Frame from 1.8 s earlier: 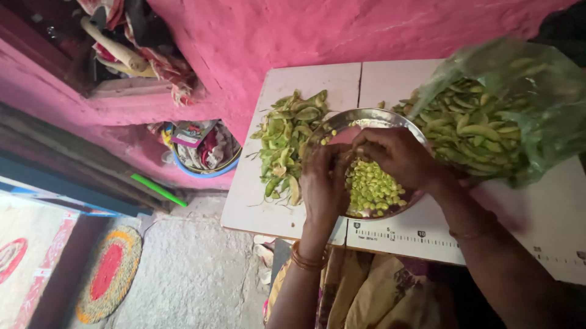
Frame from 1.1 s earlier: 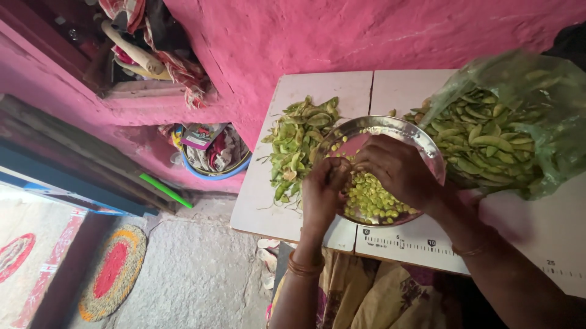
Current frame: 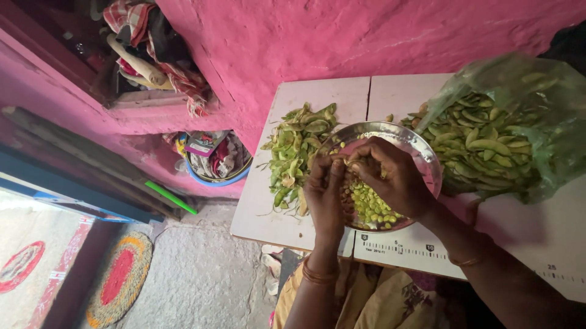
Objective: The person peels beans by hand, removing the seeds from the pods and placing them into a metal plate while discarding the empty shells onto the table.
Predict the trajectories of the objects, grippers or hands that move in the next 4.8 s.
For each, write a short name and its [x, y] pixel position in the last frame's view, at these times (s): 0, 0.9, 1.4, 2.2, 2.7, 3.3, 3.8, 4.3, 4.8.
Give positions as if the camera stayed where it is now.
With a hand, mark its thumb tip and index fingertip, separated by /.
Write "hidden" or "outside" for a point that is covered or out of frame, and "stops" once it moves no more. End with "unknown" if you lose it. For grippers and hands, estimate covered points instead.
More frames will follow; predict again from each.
pale yellowish bean pod: [347, 162] [352, 165] [352, 165] [354, 163] [351, 157] [366, 149] [360, 157] [372, 149] [361, 154]
left hand: [337, 162]/[342, 161] [347, 169]/[348, 159] [356, 171]/[351, 159] [347, 167]/[346, 155] [344, 163]/[347, 149] [350, 165]/[352, 157] [349, 165]/[347, 170] [349, 164]/[349, 163] [350, 167]/[347, 159]
right hand: [355, 169]/[352, 158] [358, 170]/[360, 160] [360, 167]/[356, 163] [356, 165]/[355, 161] [359, 155]/[352, 154] [373, 147]/[366, 142] [369, 151]/[366, 152] [371, 153]/[371, 148] [365, 155]/[355, 147]

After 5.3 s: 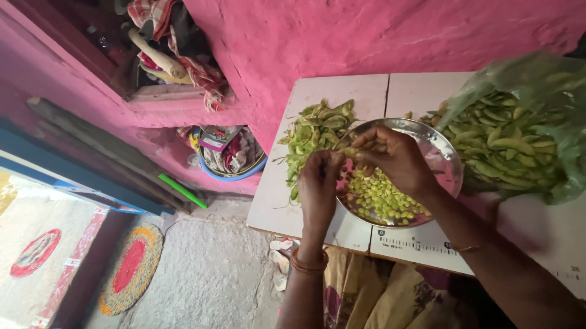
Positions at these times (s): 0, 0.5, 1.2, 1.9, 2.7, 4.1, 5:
pale yellowish bean pod: [351, 152] [331, 161] [349, 156] [357, 171] [383, 169] hidden hidden
left hand: [338, 157]/[336, 161] [326, 168]/[332, 169] [343, 178]/[347, 166] [347, 177]/[352, 179] [362, 177]/[363, 176] [310, 154]/[312, 140] [334, 170]/[337, 163]
right hand: [358, 152]/[355, 145] [338, 158]/[331, 153] [354, 157]/[349, 165] [361, 159]/[351, 167] [391, 175]/[380, 168] [383, 182]/[371, 174] [402, 174]/[400, 166]

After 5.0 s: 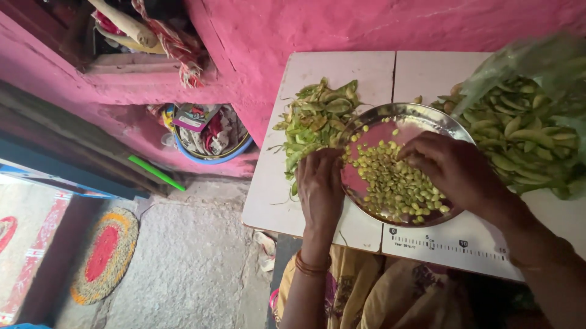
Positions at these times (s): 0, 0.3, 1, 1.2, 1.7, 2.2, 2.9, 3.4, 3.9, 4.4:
flat green bean pod: hidden hidden hidden hidden hidden hidden hidden [580, 91] [456, 137] hidden
left hand: [336, 162]/[340, 154] [335, 164]/[339, 151] [340, 164]/[344, 155] [338, 164]/[344, 154] [336, 168]/[346, 159] [335, 168]/[348, 157] [340, 170]/[353, 159] [344, 172]/[356, 160] [369, 176]/[374, 160] [379, 173]/[376, 174]
right hand: [409, 164]/[406, 155] [394, 205]/[374, 159] [452, 126]/[439, 119] [439, 135]/[433, 131] [397, 137]/[389, 141] [387, 194]/[379, 189] [526, 152]/[510, 118] [585, 92]/[578, 81] [457, 140]/[454, 132] [397, 170]/[388, 158]

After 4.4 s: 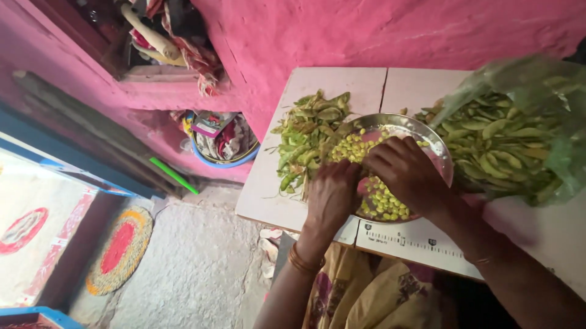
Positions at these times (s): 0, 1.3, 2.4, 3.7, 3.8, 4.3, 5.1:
flat green bean pod: hidden [361, 162] hidden [330, 163] [304, 165] [296, 174] hidden
left hand: [360, 176]/[357, 176] [358, 166]/[358, 153] [378, 161]/[375, 150] [316, 164]/[319, 153] [292, 163]/[291, 153] [298, 170]/[291, 154] [370, 179]/[378, 156]
right hand: [377, 174]/[369, 162] [374, 172]/[363, 165] [383, 158]/[368, 160] [384, 168]/[370, 167] [400, 156]/[386, 150] [522, 188]/[519, 166] [392, 162]/[393, 159]

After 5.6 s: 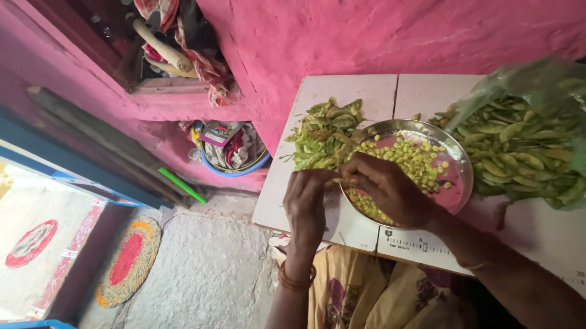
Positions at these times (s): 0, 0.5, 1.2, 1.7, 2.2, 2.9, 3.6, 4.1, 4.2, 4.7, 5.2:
bright green bean pod: [336, 181] [276, 182] [348, 165] [379, 160] [381, 157] [382, 150] [391, 153] [382, 148] [378, 148] [302, 189] hidden
left hand: [326, 183]/[333, 173] [263, 182]/[274, 175] [343, 167]/[341, 159] [375, 158]/[376, 152] [373, 159]/[382, 144] [382, 150]/[382, 149] [385, 153]/[384, 150] [374, 153]/[374, 150] [369, 155]/[369, 151] [299, 193]/[292, 177] [349, 248]/[344, 236]
right hand: [349, 183]/[348, 179] [325, 205]/[324, 197] [366, 175]/[351, 160] [385, 162]/[380, 154] [389, 157]/[379, 153] [390, 145]/[378, 146] [390, 159]/[375, 149] [387, 153]/[378, 147] [385, 154]/[376, 149] [395, 155]/[388, 149] [523, 211]/[520, 200]

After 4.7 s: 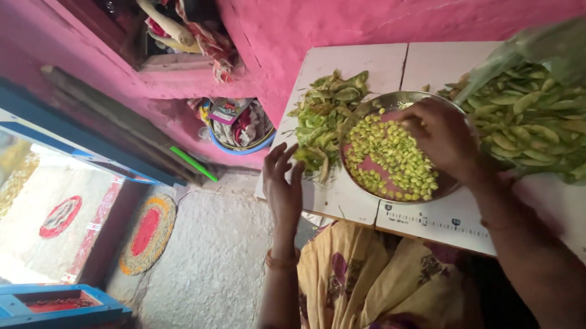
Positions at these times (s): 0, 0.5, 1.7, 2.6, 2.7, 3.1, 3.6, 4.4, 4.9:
dark green bean pod: hidden hidden [406, 113] [440, 99] [446, 91] [388, 123] [393, 122] [395, 119] [391, 118]
left hand: [301, 161]/[294, 145] [350, 216]/[345, 204] [374, 135]/[372, 125] [363, 141]/[371, 131] [335, 127]/[337, 119] [371, 125]/[371, 115] [387, 121]/[385, 115] [395, 124]/[402, 109] [387, 125]/[385, 112]
right hand: [402, 122]/[394, 115] [535, 182]/[533, 170] [413, 116]/[406, 112] [451, 86]/[444, 84] [457, 79]/[449, 77] [398, 127]/[391, 121] [395, 130]/[389, 122] [400, 125]/[396, 128] [404, 119]/[397, 117]

